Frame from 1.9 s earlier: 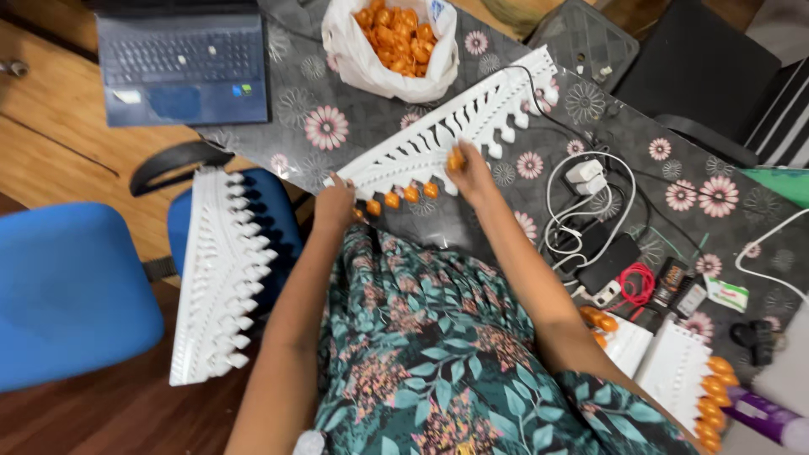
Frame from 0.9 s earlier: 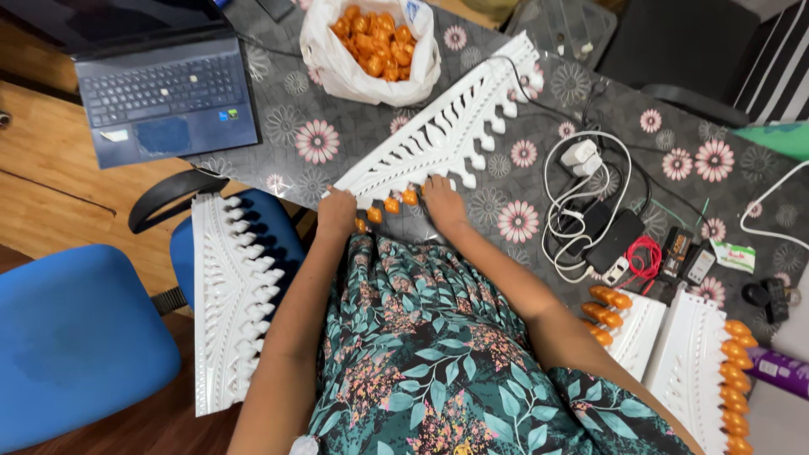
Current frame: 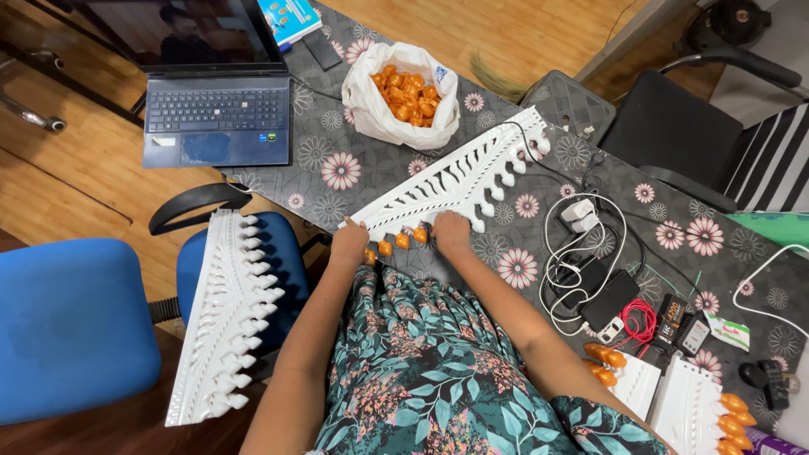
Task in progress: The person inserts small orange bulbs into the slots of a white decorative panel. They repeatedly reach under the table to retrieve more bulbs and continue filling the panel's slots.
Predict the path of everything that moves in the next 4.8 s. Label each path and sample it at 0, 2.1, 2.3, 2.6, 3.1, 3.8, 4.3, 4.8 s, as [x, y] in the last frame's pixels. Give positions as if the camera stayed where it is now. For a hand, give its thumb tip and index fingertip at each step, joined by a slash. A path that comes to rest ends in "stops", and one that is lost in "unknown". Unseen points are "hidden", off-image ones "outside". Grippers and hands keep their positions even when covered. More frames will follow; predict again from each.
right hand: [431, 234]/[442, 225] [420, 225]/[428, 214] [416, 236]/[427, 222] [416, 240]/[425, 226] [425, 240]/[434, 228] [427, 244]/[439, 233] [428, 245]/[438, 230] [426, 251]/[432, 239]

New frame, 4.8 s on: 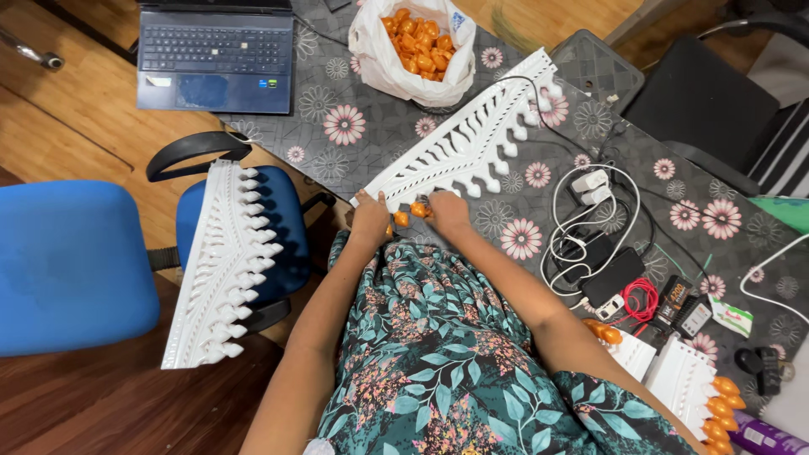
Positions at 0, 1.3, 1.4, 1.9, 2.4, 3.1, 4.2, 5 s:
left hand: [385, 231]/[381, 187] [372, 226]/[380, 190] [371, 220]/[381, 188] [373, 227]/[383, 193] [375, 227]/[383, 193] [376, 223]/[383, 192] [377, 220]/[356, 206] [387, 226]/[364, 232]
right hand: [429, 217]/[436, 206] [413, 220]/[422, 204] [413, 221]/[422, 204] [412, 213]/[423, 204] [412, 216]/[422, 207] [419, 218]/[418, 202] [428, 163]/[427, 148] [407, 227]/[391, 205]

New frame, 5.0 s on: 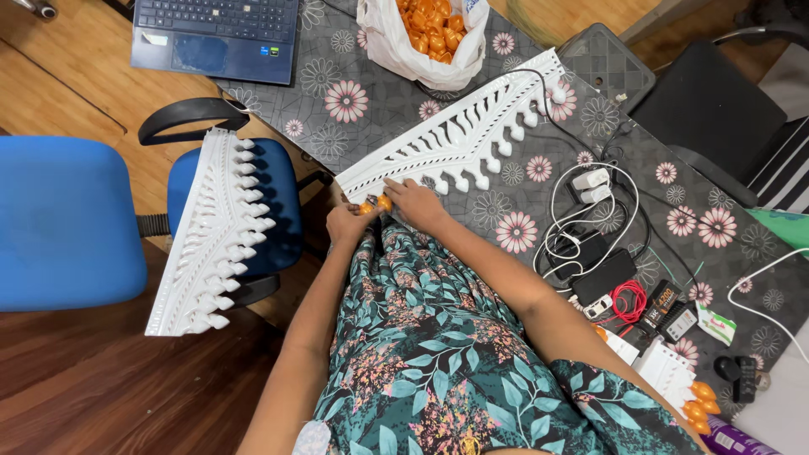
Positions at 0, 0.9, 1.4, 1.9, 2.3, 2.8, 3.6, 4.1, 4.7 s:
small orange bulb: [384, 202] [384, 202] [384, 202] [382, 200] [380, 198] [389, 195] [409, 187] [421, 169] [416, 108]
small orange bulb: [365, 207] [363, 204] [350, 229] hidden hidden hidden hidden hidden [422, 160]
left hand: [382, 210]/[359, 214] [374, 211]/[351, 208] [362, 213]/[359, 213] [388, 216]/[368, 212] [380, 210]/[358, 206] [373, 205]/[350, 201] [418, 201]/[405, 190] [420, 195]/[420, 167] [380, 172]/[373, 163]
right hand: [402, 213]/[387, 190] [398, 207]/[382, 191] [401, 202]/[389, 178] [397, 214]/[382, 190] [392, 214]/[381, 188] [393, 217]/[376, 190] [414, 171]/[395, 187] [423, 171]/[400, 182] [450, 129]/[421, 130]

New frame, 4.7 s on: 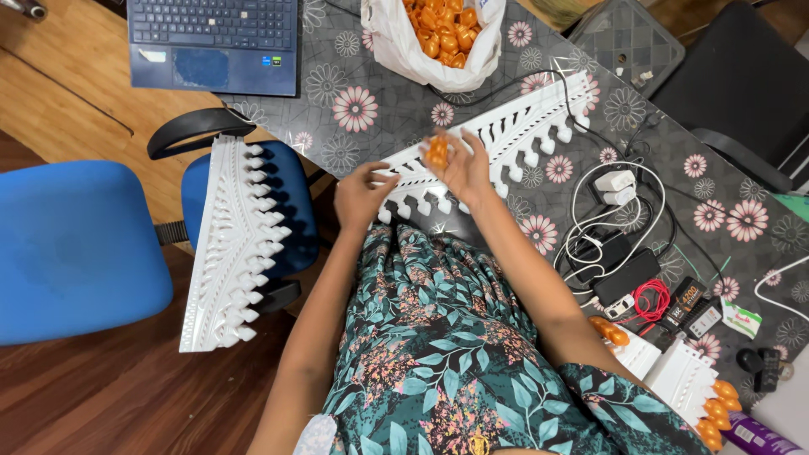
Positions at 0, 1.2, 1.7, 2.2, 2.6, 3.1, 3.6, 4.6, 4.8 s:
white decorative panel: [478, 149] [466, 164] [411, 188] [266, 242] [191, 281] [224, 254] stops
left hand: [395, 179]/[387, 169] [364, 198]/[369, 198] [297, 232]/[309, 225] [192, 332]/[203, 312] [153, 357]/[169, 338] [194, 315]/[212, 303] [216, 294]/[214, 289] [218, 305]/[221, 310] [214, 303]/[216, 311]
right hand: [464, 129]/[434, 129] [521, 191]/[511, 190] [501, 180]/[489, 183] [485, 187]/[495, 180] [460, 255]/[479, 239] [458, 319]/[481, 301] [443, 313]/[452, 298] [444, 319]/[451, 312] [460, 318]/[466, 312]

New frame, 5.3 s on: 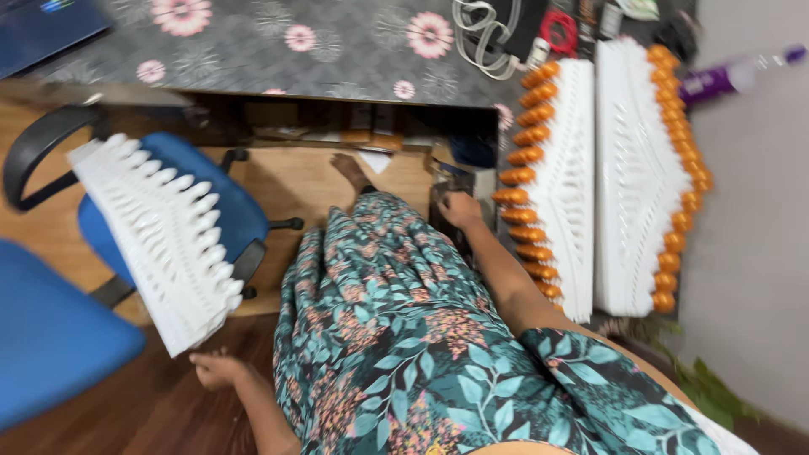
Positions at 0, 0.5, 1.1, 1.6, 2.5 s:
white panel with orange bulbs: [559, 187] [559, 187] [565, 190] [659, 59] [268, 39]
left hand: [179, 350]/[206, 347] [283, 324]/[277, 326] [287, 217]/[286, 212] [296, 178]/[299, 173] [215, 105]/[246, 74]
right hand: [437, 203]/[441, 201] [495, 152]/[504, 142] [552, 174]/[549, 160] [678, 109]/[669, 79] [331, 85]/[311, 89]

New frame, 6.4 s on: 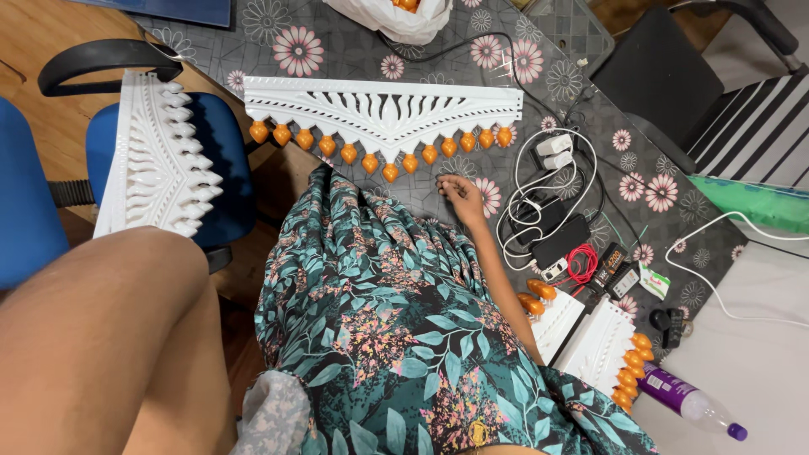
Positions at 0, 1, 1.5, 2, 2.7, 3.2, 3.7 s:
small orange bulb: [503, 135] [497, 141] [492, 151] [487, 155] [484, 166] hidden hidden
right hand: [444, 183]/[440, 177] [490, 143]/[505, 135] [481, 147]/[494, 149] [482, 157]/[494, 151] [489, 152]/[489, 157] [466, 142]/[481, 137] [470, 141]/[485, 136]

